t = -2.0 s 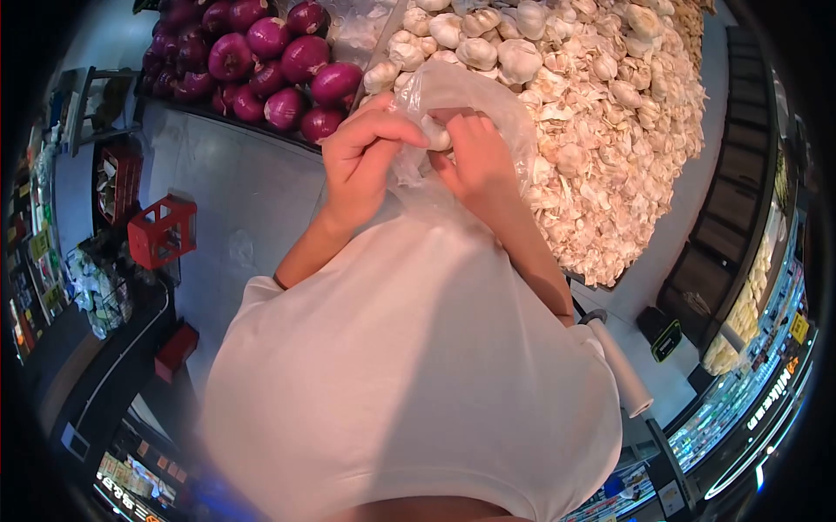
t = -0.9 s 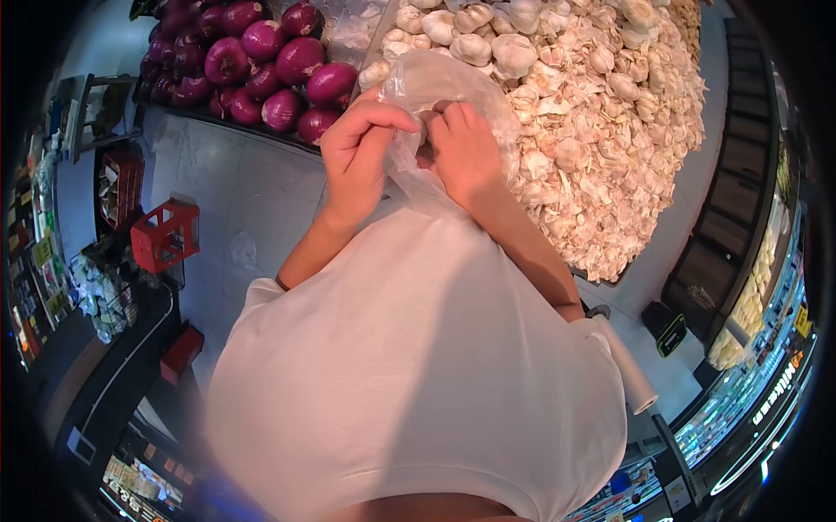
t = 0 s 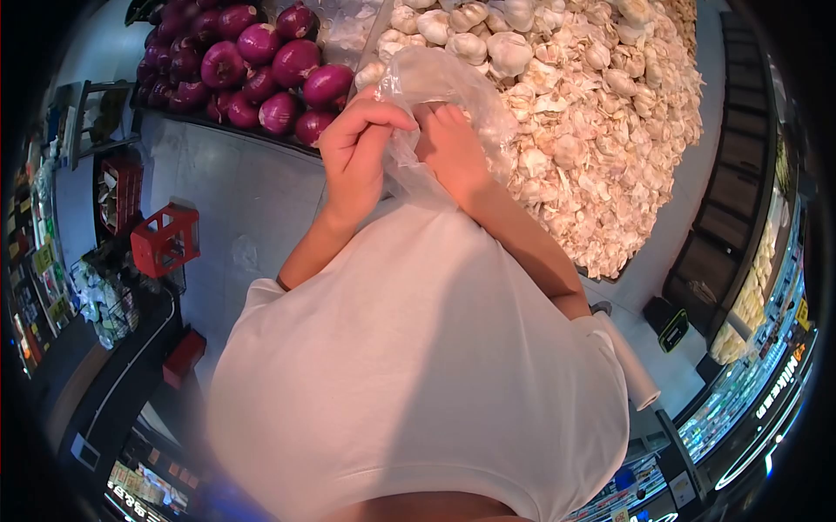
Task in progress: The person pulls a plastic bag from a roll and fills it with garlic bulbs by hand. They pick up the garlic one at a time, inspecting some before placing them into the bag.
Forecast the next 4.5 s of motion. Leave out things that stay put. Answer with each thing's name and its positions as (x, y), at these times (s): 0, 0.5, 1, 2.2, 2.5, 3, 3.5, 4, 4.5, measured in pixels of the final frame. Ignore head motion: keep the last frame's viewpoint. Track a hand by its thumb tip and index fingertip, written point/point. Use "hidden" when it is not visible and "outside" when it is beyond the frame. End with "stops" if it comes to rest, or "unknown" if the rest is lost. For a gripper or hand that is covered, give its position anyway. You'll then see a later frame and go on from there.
clear plastic bag: (447, 117) (446, 115) (445, 122) (442, 124) (443, 125) (441, 125) (438, 116) (431, 109) (440, 94)
white garlic bulb: hidden hidden (548, 22) (560, 21) (576, 27) (556, 42) (512, 65) (468, 91) (427, 119)
left hand: (385, 123)/(404, 127) (381, 119)/(400, 123) (379, 116)/(400, 117) (375, 121)/(393, 125) (375, 121)/(393, 125) (375, 120)/(393, 123) (377, 119)/(393, 124) (368, 102)/(384, 109) (368, 88)/(383, 97)
right hand: (407, 151)/(398, 120) (418, 142)/(417, 117) (531, 27)/(559, 7) (546, 19)/(575, 2) (559, 14)/(587, 6) (583, 28)/(573, 19) (394, 157)/(385, 112) (401, 146)/(404, 99) (407, 133)/(430, 97)

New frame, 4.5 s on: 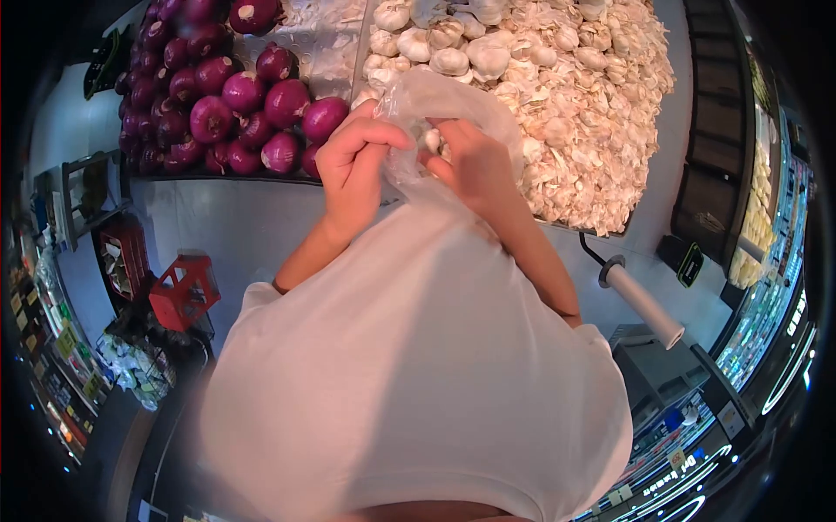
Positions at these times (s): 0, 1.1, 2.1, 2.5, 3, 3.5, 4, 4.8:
clear plastic bag: (451, 128) (450, 128) (445, 123) (435, 114) (450, 102) (453, 123) (457, 147) (478, 149)
left hand: (386, 133)/(404, 140) (385, 97)/(384, 73) (460, 223)/(456, 174) (449, 210)/(434, 189) (471, 212)/(459, 160) (430, 179)/(436, 173) (437, 196)/(446, 193) (477, 243)/(489, 245)
right hand: (420, 157)/(432, 120) (586, 115)/(604, 109) (594, 112)/(609, 100) (455, 141)/(455, 112) (450, 155)/(445, 123) (455, 180)/(456, 158) (470, 202)/(483, 194) (575, 153)/(593, 144)

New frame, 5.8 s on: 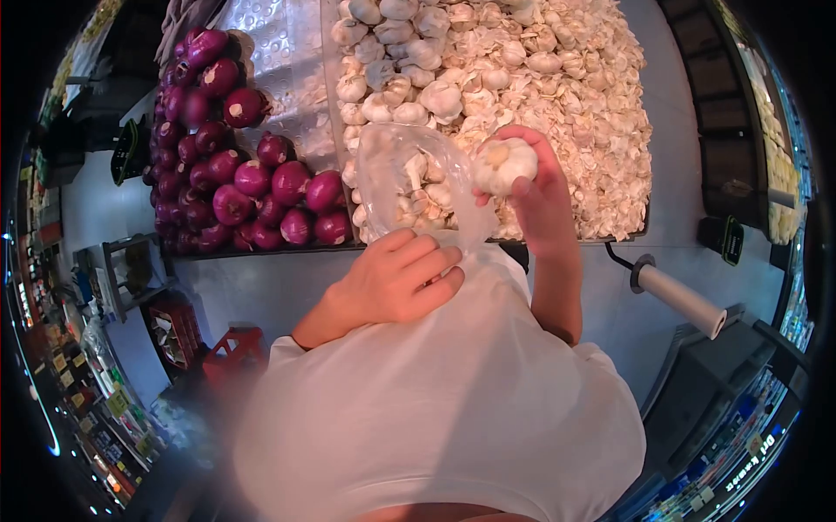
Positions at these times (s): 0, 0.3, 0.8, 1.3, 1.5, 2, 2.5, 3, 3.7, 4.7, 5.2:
clear plastic bag: (421, 185) (405, 184) (418, 208) (416, 207) (416, 208) (420, 196) (418, 188) (415, 193) (418, 191) (418, 195) (425, 196)
round white garlic bulb: (506, 166) (419, 219) (431, 202) hidden hidden hidden hidden hidden hidden hidden hidden
small pale garlic bulb: hidden hidden hidden hidden hidden hidden hidden (476, 145) (482, 149) (445, 173) hidden
left hand: (443, 276)/(449, 272) (432, 279)/(437, 276) (427, 281)/(431, 277) (428, 280)/(430, 273) (426, 277)/(431, 274) (423, 279)/(427, 276) (428, 277)/(434, 276) (346, 181)/(330, 157) (357, 201)/(335, 159) (359, 216)/(338, 174) (364, 209)/(343, 173)
right hand: (497, 184)/(496, 134) (423, 243)/(398, 211) (424, 219)/(426, 185) (441, 180)/(450, 162) (439, 182)/(444, 174) (454, 155)/(459, 150) (475, 138)/(477, 113) (465, 184)/(463, 152) (483, 165)/(497, 142) (432, 192)/(432, 161) (506, 164)/(517, 143)

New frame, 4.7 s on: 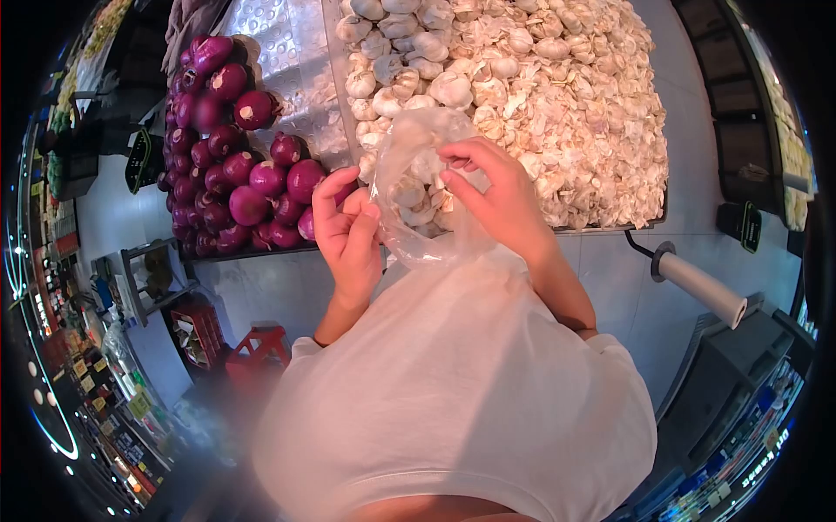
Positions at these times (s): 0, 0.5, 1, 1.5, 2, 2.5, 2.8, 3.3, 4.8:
clear plastic bag: (431, 187) (438, 187) (438, 189) (438, 189) (433, 189) (427, 179) (441, 182) (453, 180) (430, 185)
yellowish garlic bulb: hidden (532, 142) (532, 142) (520, 139) (451, 177) hidden hidden hidden hidden
pale garlic bulb: hidden hidden hidden hidden hidden hidden (538, 171) (536, 169) (408, 214)
left hand: (372, 210)/(350, 169) (377, 203)/(354, 167) (378, 204)/(356, 171) (377, 204)/(355, 169) (378, 203)/(358, 169) (376, 195)/(353, 163) (373, 187)/(350, 160) (379, 172)/(352, 155) (367, 210)/(347, 192)
right hand: (446, 183)/(444, 152) (521, 153)/(531, 131) (523, 150)/(535, 135) (513, 148)/(527, 130) (452, 200)/(450, 161) (439, 224)/(432, 186) (525, 187)/(535, 169) (529, 184)/(532, 162) (409, 235)/(392, 208)

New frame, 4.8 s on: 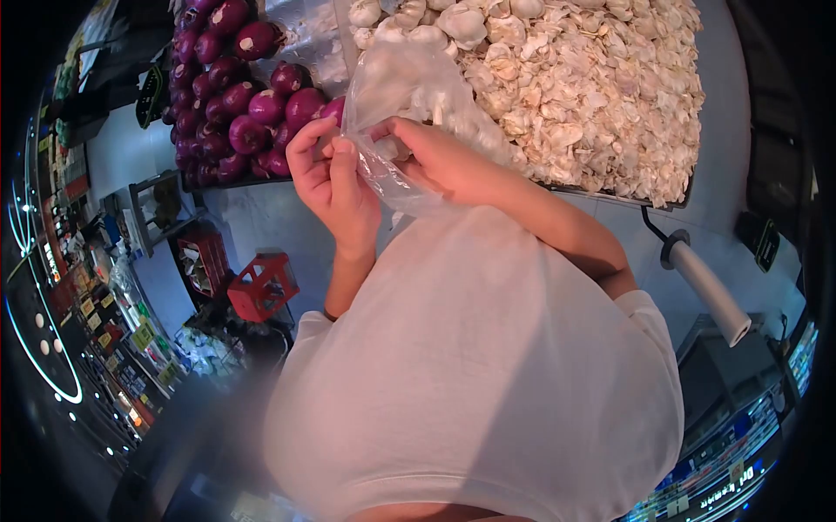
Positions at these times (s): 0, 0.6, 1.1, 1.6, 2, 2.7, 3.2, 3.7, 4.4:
clear plastic bag: (415, 117) (411, 122) (429, 124) (399, 121) (387, 118) (384, 110) (364, 103) (383, 102) (365, 114)
large white garlic bulb: (461, 25) (461, 25) (461, 25) (461, 25) (461, 25) (465, 11) (459, 42) (396, 124) hidden
left hand: (342, 141)/(322, 122) (342, 138)/(323, 121) (346, 133)/(328, 113) (317, 132)/(306, 112) (313, 134)/(302, 114) (311, 128)/(303, 112) (434, 212)/(413, 149) (396, 176)/(360, 168) (411, 195)/(349, 204)
right hand: (396, 170)/(380, 140) (403, 155)/(384, 132) (533, 32)/(537, 8) (521, 45)/(526, 21) (461, 41)/(470, 9) (453, 21)/outside (469, 13)/(402, 41) (373, 99)/(361, 112) (378, 174)/(362, 157)

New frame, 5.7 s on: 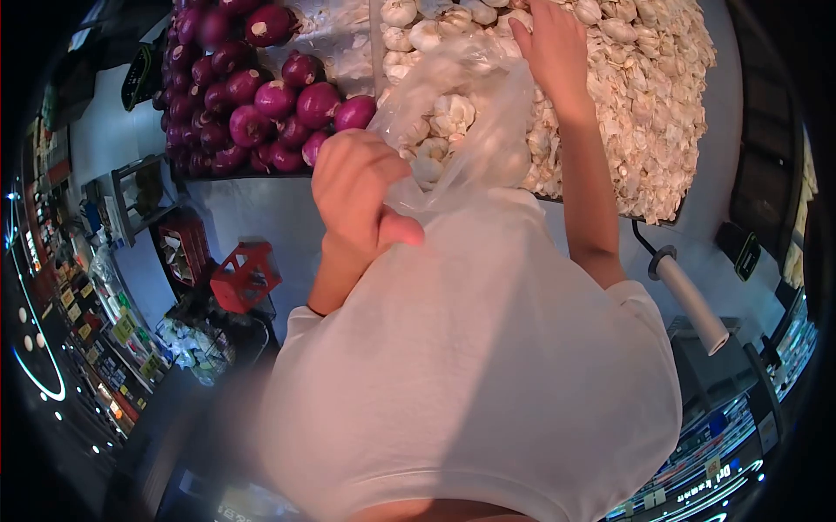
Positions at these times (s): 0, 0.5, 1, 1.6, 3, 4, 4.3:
clear plastic bag: (457, 124) (468, 132) (458, 149) (457, 154) (435, 142) (427, 138) (443, 129)
white garlic bulb: hidden hidden (490, 7) (418, 163) hidden hidden hidden
left hand: (434, 212)/(398, 165) (453, 141)/(417, 99) (404, 76)/(396, 119) (394, 62)/(387, 122) (382, 77)/(371, 126) (382, 92)/(371, 128) (398, 102)/(376, 126)
right hand: (516, 24)/outside (481, 19)/outside (488, 8)/outside (415, 191)/(400, 147) (421, 151)/(400, 122) (457, 117)/(440, 108) (516, 11)/outside

